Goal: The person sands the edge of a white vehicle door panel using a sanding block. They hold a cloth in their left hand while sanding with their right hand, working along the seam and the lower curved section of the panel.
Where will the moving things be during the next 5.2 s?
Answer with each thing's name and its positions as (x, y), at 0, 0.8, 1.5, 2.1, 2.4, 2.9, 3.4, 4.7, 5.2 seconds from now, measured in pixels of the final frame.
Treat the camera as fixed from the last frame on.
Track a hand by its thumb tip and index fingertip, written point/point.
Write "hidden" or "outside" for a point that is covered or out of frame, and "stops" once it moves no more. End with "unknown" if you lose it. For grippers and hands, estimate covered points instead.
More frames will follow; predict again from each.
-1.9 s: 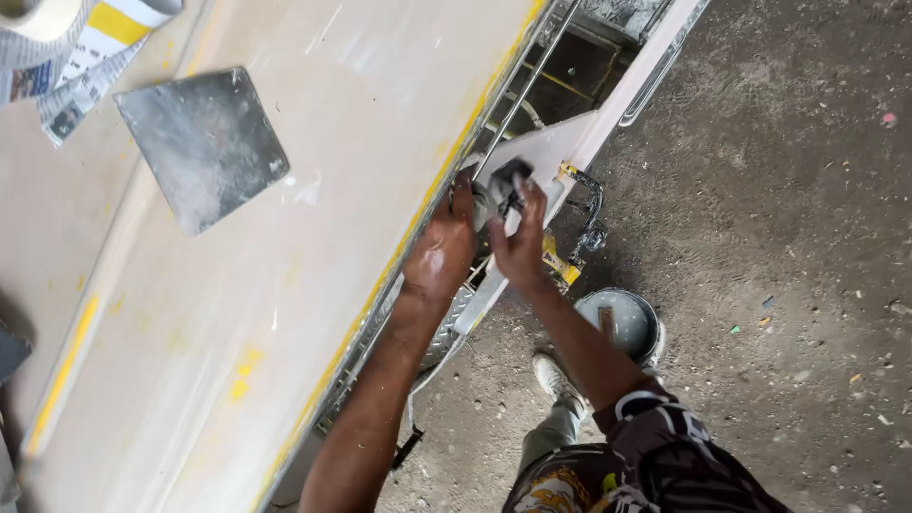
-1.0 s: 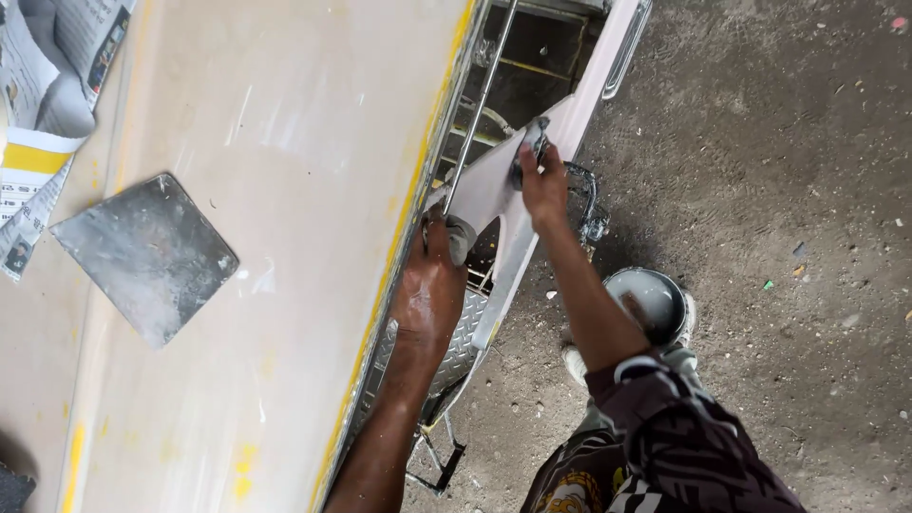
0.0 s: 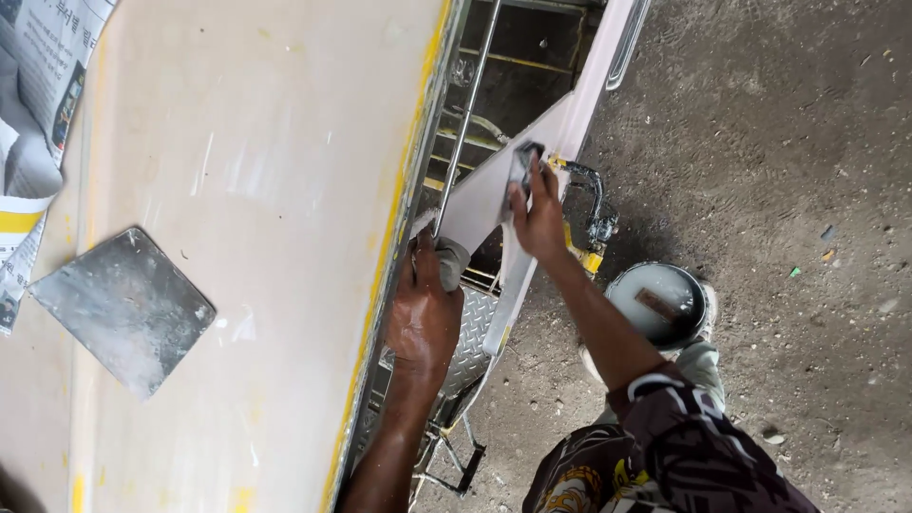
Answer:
dark sanding block: (523, 171) (525, 186) (506, 209) (486, 242) (502, 197) (473, 258) (492, 207) (482, 220) (472, 270)
wet grey cloth: (449, 262) (446, 251) (449, 240) (449, 237) (446, 238) (445, 221) (443, 221) (450, 214) (448, 210)
left hand: (450, 289)/(425, 228) (437, 259)/(422, 219) (442, 255)/(423, 214) (436, 259)/(421, 213) (437, 258)/(416, 219) (449, 237)/(426, 204) (442, 247)/(422, 218) (463, 234)/(429, 196) (455, 225)/(429, 190)
right hand: (513, 186)/(536, 152) (517, 200)/(536, 170) (497, 222)/(516, 194) (464, 268)/(486, 228) (489, 201)/(495, 194) (471, 262)/(497, 227) (486, 226)/(495, 201) (473, 239)/(498, 207) (457, 277)/(480, 237)

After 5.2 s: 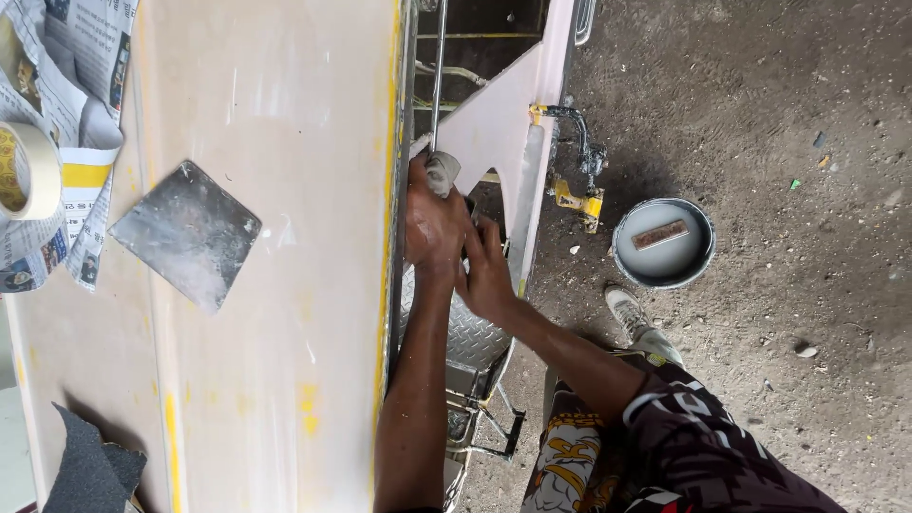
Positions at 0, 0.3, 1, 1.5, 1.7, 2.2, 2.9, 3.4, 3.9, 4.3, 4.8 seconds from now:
dark sanding block: (470, 228) (478, 193) (469, 188) (471, 206) (477, 178) (467, 236) (502, 180) (515, 228) (476, 186) (463, 196) (461, 192)
wet grey cloth: (440, 172) (441, 162) (432, 168) (433, 169) (434, 165) (435, 165) (432, 174) (475, 217) (344, 241) (309, 238) (307, 223)
left hand: (448, 186)/(421, 157) (458, 155)/(433, 162) (435, 150)/(425, 163) (451, 154)/(424, 152) (457, 155)/(425, 149) (460, 155)/(423, 148) (447, 168)/(418, 168) (468, 221)/(475, 174) (419, 249)/(384, 225) (392, 252)/(399, 236) (389, 227)/(397, 225)
right hand: (458, 237)/(473, 196) (460, 218)/(480, 175) (461, 221)/(480, 177) (459, 226)/(473, 187) (465, 207)/(483, 171) (441, 261)/(445, 221) (496, 187)/(502, 175) (527, 208)/(502, 208) (457, 198)/(473, 194) (454, 201)/(465, 199) (445, 208)/(466, 179)

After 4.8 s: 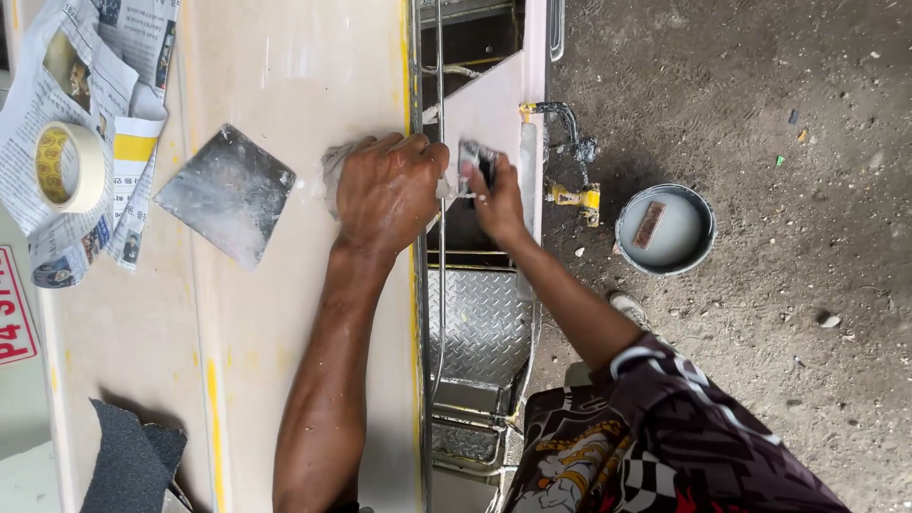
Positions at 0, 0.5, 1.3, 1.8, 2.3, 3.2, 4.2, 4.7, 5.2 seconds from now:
dark sanding block: (476, 164) (471, 202) (486, 180) (481, 183) (483, 182) (489, 174) (505, 160) (480, 206) (498, 155)
left hand: (420, 174)/(428, 170) (432, 178)/(429, 167) (430, 171)/(430, 160) (435, 170)/(430, 155) (433, 168)/(429, 152) (438, 165)/(435, 151) (446, 177)/(437, 150) (442, 167)/(434, 151) (436, 154)/(434, 159)
right hand: (463, 179)/(479, 154) (468, 195)/(486, 188) (478, 197)/(489, 170) (480, 189)/(488, 182) (477, 190)/(486, 173) (482, 182)/(490, 172) (494, 169)/(504, 162) (481, 193)/(494, 178) (492, 170)/(498, 162)

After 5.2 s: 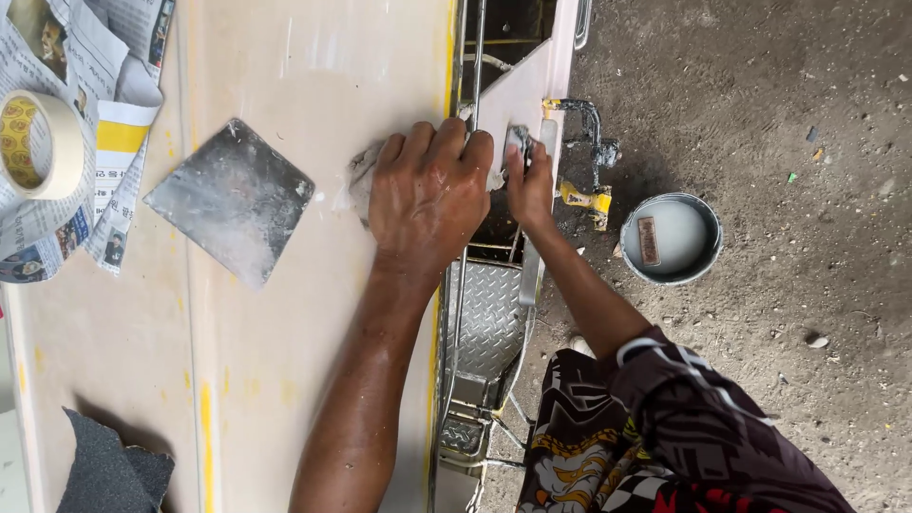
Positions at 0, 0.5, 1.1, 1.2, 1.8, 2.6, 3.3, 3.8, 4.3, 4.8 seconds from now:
dark sanding block: (519, 147) (505, 183) (526, 148) (518, 156) (515, 163) (532, 144) (527, 140) (506, 178) (507, 184) (525, 146)
wet grey cloth: (368, 174) (368, 171) (372, 172) (375, 166) (380, 157) (381, 159) (379, 159) (375, 157) (376, 168) (376, 168)
left hand: (468, 156)/(466, 162) (481, 182)/(468, 161) (470, 177)/(474, 162) (469, 171)/(474, 156) (484, 172)/(480, 151) (488, 155)/(477, 162) (472, 152)/(476, 160) (472, 148)/(474, 154) (470, 155)/(468, 158) (482, 149)/(476, 153)
right hand: (511, 164)/(517, 154) (498, 195)/(507, 172) (518, 158)/(526, 146) (514, 158)/(521, 150) (515, 176)/(520, 150) (525, 148)/(531, 141) (514, 156)/(523, 140) (504, 182)/(516, 160) (506, 194)/(515, 170) (521, 167)/(527, 154)

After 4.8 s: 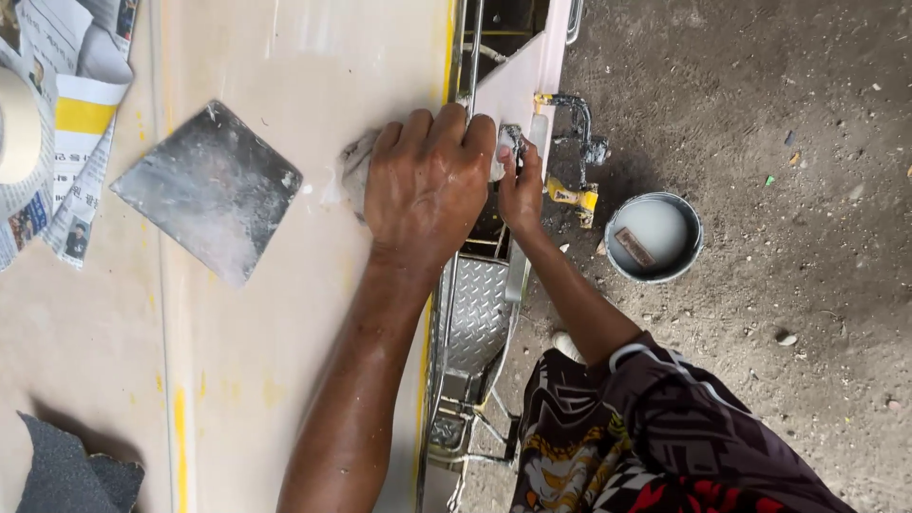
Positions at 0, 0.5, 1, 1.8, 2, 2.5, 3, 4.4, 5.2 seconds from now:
dark sanding block: (512, 145) (500, 193) (499, 199) (501, 175) (503, 163) (487, 221) (498, 118) (502, 161) (507, 214)
left hand: (472, 148)/(466, 153) (461, 147)/(463, 152) (466, 153)/(465, 159) (460, 155)/(465, 157) (465, 153)/(467, 154) (455, 152)/(463, 152) (469, 168)/(472, 155) (486, 167)/(475, 144) (479, 148)/(476, 156)
right hand: (507, 167)/(513, 153) (499, 197)/(507, 180) (488, 208)/(500, 184) (502, 184)/(506, 164) (499, 175)/(507, 163) (486, 203)/(497, 174) (486, 124)/(498, 110) (493, 171)/(505, 143) (503, 191)/(518, 163)

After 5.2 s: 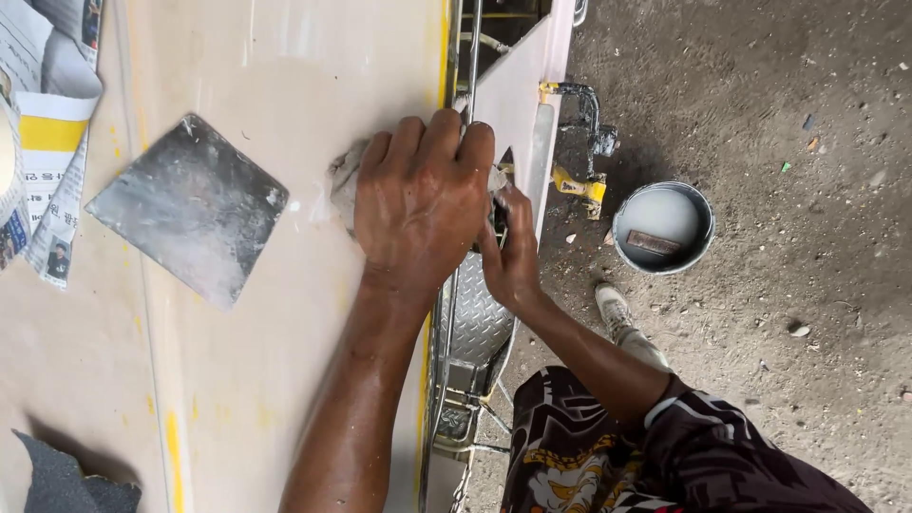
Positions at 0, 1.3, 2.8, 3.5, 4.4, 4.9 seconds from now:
dark sanding block: (497, 217) (517, 159) (518, 161) (505, 146) (493, 80) (502, 191)
left hand: (461, 155)/(457, 164) (464, 157)/(460, 162) (471, 155)/(466, 159) (467, 141)/(469, 146) (466, 150)/(474, 142) (466, 147)/(467, 154)
right hand: (493, 193)/(507, 163) (509, 177)/(514, 149) (507, 170)/(514, 147) (498, 158)/(507, 124) (486, 82)/(497, 65) (488, 201)/(502, 170)

